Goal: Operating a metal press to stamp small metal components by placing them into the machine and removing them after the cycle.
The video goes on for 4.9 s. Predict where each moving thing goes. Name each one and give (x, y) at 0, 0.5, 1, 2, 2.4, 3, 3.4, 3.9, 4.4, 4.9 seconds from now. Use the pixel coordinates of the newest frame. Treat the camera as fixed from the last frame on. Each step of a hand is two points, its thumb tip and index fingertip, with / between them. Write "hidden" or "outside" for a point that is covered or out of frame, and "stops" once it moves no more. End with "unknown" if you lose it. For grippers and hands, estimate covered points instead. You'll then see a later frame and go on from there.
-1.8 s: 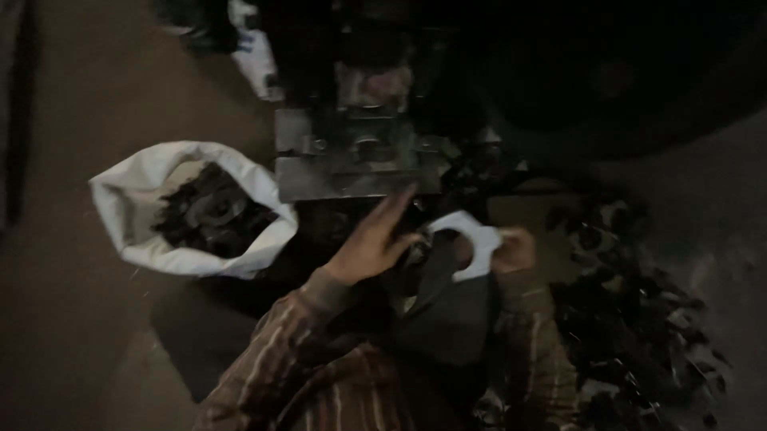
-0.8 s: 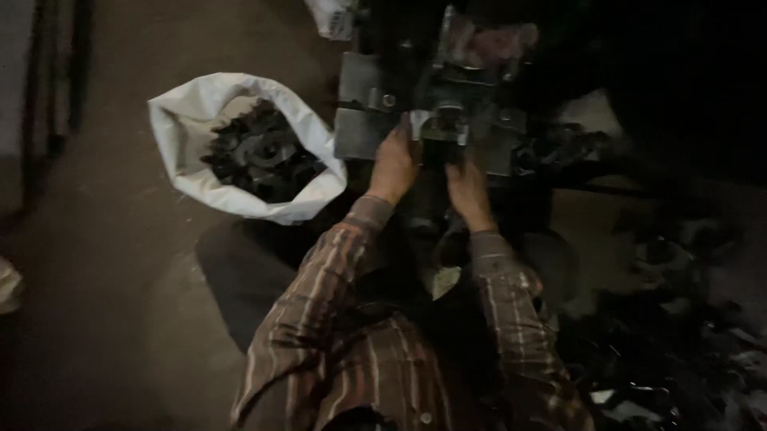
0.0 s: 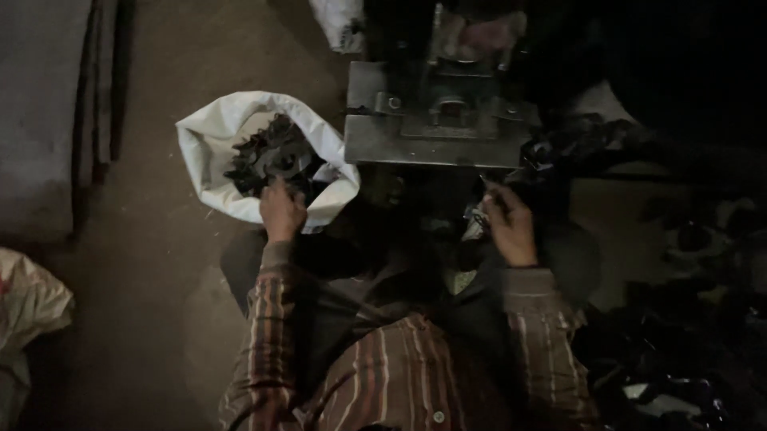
pile of metal brackets: (677, 341) (677, 341) (677, 341) outside (724, 350) (710, 345) (723, 364) (738, 351) (703, 367) (725, 357)
left hand: (303, 196)/(282, 177) (341, 214)/(340, 199) (411, 238)/(407, 229) (649, 355)/(667, 310) (600, 306)/(618, 284) (609, 275)/(597, 263) (578, 284)/(590, 293) (612, 294)/(601, 264) (614, 315)/(617, 278) (618, 320)/(624, 286)
right hand: (487, 197)/(487, 183) (557, 327)/(556, 309) outside outside/(766, 387) (653, 356)/(713, 369) (582, 327)/(618, 325) (633, 285)/(665, 286) (607, 373)/(633, 370) (585, 387)/(604, 417) outside

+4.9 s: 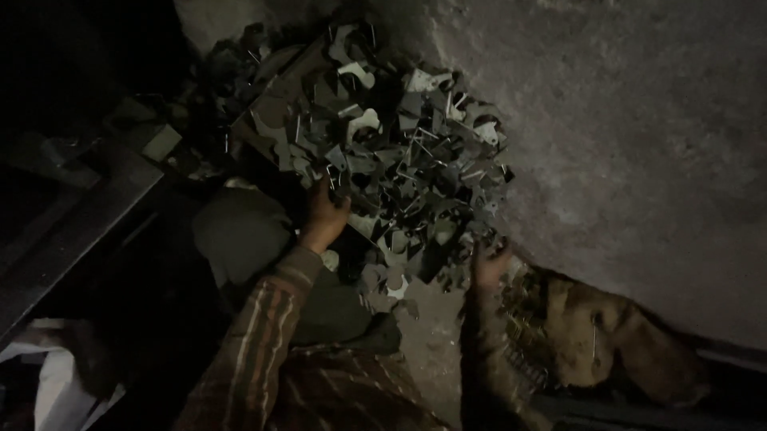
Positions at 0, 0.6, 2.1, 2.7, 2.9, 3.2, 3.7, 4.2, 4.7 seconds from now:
U-shaped metal bracket: hidden hidden hidden hidden hidden (493, 179) (296, 203) (37, 321) outside
pile of metal brackets: (401, 156) (398, 155) (381, 158) (399, 155) (399, 150) (398, 155) (374, 145) stops
left hand: (348, 201)/(327, 175) (345, 199)/(328, 174) (346, 202)/(330, 176) (356, 202)/(342, 176) (358, 201)/(344, 173) (358, 195)/(349, 173) (283, 251)/(296, 227) outside outside
right hand: (473, 241)/(501, 229) (470, 238)/(482, 229) (491, 229)/(489, 228) (466, 224)/(474, 222) (478, 223)/(479, 223) (486, 176)/(491, 163) (339, 198)/(321, 187) (67, 300)/(81, 264) (34, 238)/(30, 218)

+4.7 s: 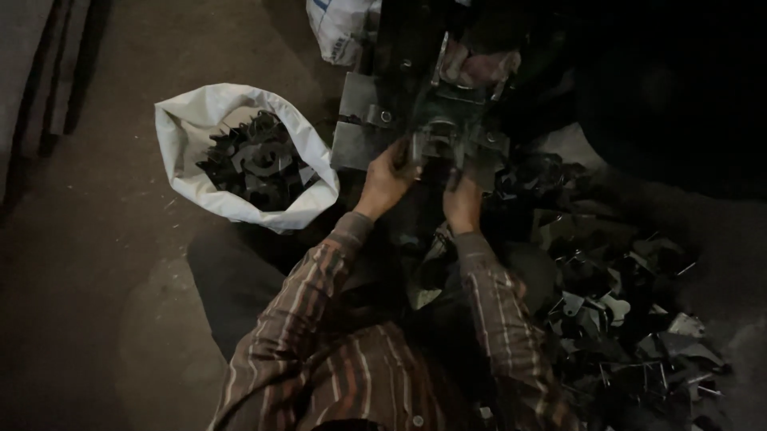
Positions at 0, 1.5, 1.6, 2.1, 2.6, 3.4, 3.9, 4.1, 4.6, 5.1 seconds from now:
U-shaped metal bracket: hidden hidden hidden hidden (644, 276) (426, 143) (306, 157) hidden hidden hidden
left hand: (419, 164)/(409, 137) (292, 225)/(278, 222) (289, 232)/(276, 231) (352, 249)/(348, 230) (397, 258)/(398, 233) (406, 164)/(395, 132) (305, 173)/(307, 160) (260, 177)/(249, 161) (313, 227)/(307, 208) (437, 232)/(440, 185)
right hand: (451, 172)/(457, 161) (465, 245)/(462, 232) (487, 271)/(484, 254) (665, 334)/(664, 326) (615, 277)/(618, 287) (438, 180)/(454, 158) (503, 211)/(508, 191) (582, 234)/(592, 235) (562, 235)/(589, 213) (472, 203)/(468, 197)

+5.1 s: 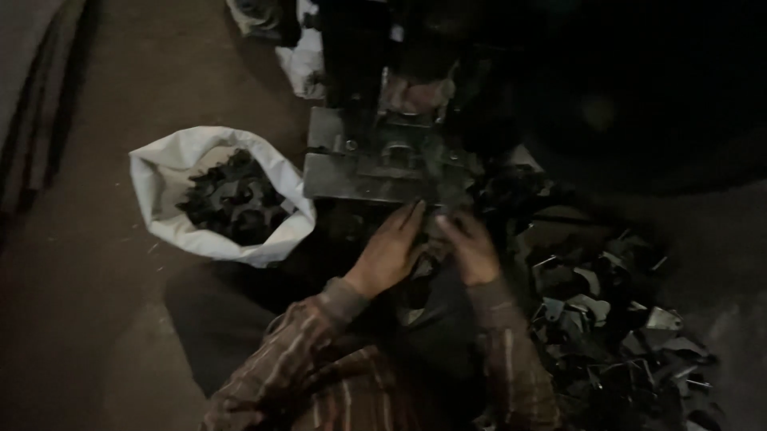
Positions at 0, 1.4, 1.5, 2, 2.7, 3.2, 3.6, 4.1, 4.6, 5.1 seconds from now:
U-shaped metal bracket: (431, 224) (376, 172) (308, 170) hidden hidden hidden hidden hidden hidden hidden
U-shaped metal bracket: hidden hidden hidden hidden (585, 287) (583, 247) (418, 230) (395, 156) (402, 159) (245, 191)
left hand: (416, 246)/(414, 201) (347, 176)/(346, 160) (293, 186)/(290, 166) (302, 217)/(299, 198) (355, 242)/(360, 223) (370, 249)/(377, 229) (386, 231)/(396, 200) (370, 171)/(362, 144) (377, 165)/(366, 142) (254, 206)/(244, 196)
right hand: (447, 216)/(444, 211) (421, 200)/(433, 184) (474, 214)/(477, 197) (548, 287)/(550, 291) (569, 297)/(574, 295) (594, 261)/(585, 272) (428, 218)/(421, 223) (402, 192)/(422, 176) (413, 187)/(422, 177) (411, 228)/(411, 218)

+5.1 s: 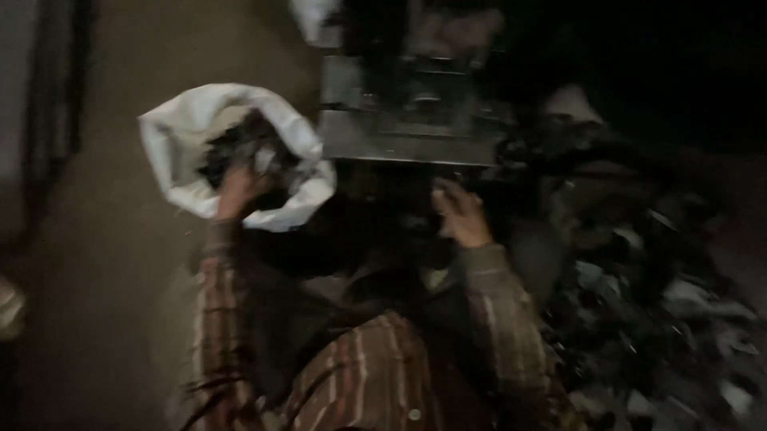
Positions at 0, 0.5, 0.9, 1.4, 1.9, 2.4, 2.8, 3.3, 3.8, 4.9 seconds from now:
U-shaped metal bracket: hidden hidden (586, 217) (569, 163) (402, 136) (416, 112) (353, 123) hidden hidden hidden
U-shaped metal bracket: hidden hidden hidden hidden hidden hidden hidden hidden (463, 174) (423, 107)
left hand: (269, 177)/(257, 167) (349, 232)/(345, 214) (356, 236)/(351, 219) (390, 217)/(383, 177) (383, 140)/(378, 116) (391, 132)/(375, 91) (332, 144)/(332, 132) (301, 168)/(300, 152) (451, 187)/(458, 182) (405, 127)/(392, 95)
right hand: (436, 194)/(436, 182) (587, 218)/(585, 223) (566, 231)/(570, 237) (571, 207)/(569, 189) (440, 152)/(454, 141) (427, 141)/(443, 130) (444, 160)/(447, 140) (566, 189)/(570, 200) (468, 205)/(469, 197) (437, 149)/(448, 129)

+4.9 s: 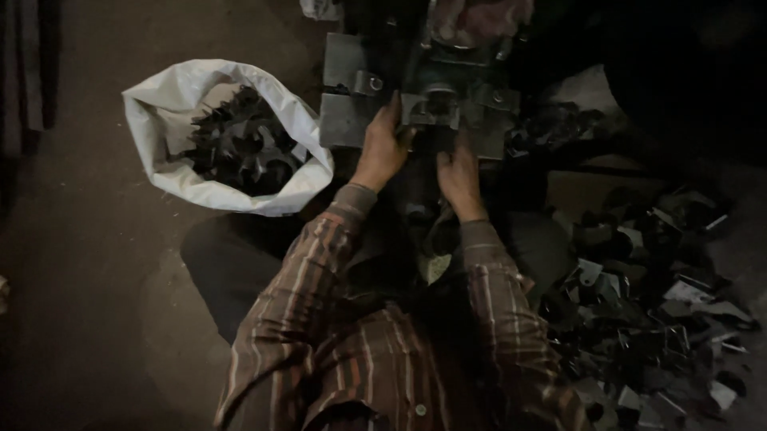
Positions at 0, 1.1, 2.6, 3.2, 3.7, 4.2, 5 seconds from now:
U-shaped metal bracket: (688, 292) (688, 292) (688, 292) (736, 300) (738, 261) (501, 172) (436, 112)
left hand: (411, 129)/(399, 96) (419, 213)/(418, 168) (222, 140)/(236, 146) (359, 190)/(355, 168) (471, 231)/(480, 212) (471, 186)/(467, 188) (416, 132)/(402, 94)
right hand: (443, 153)/(455, 132) (613, 215)/(610, 206) (630, 266)/(628, 252) (754, 316)/(748, 318) (750, 281)/(738, 274) (480, 213)/(482, 196) (445, 155)/(464, 135)

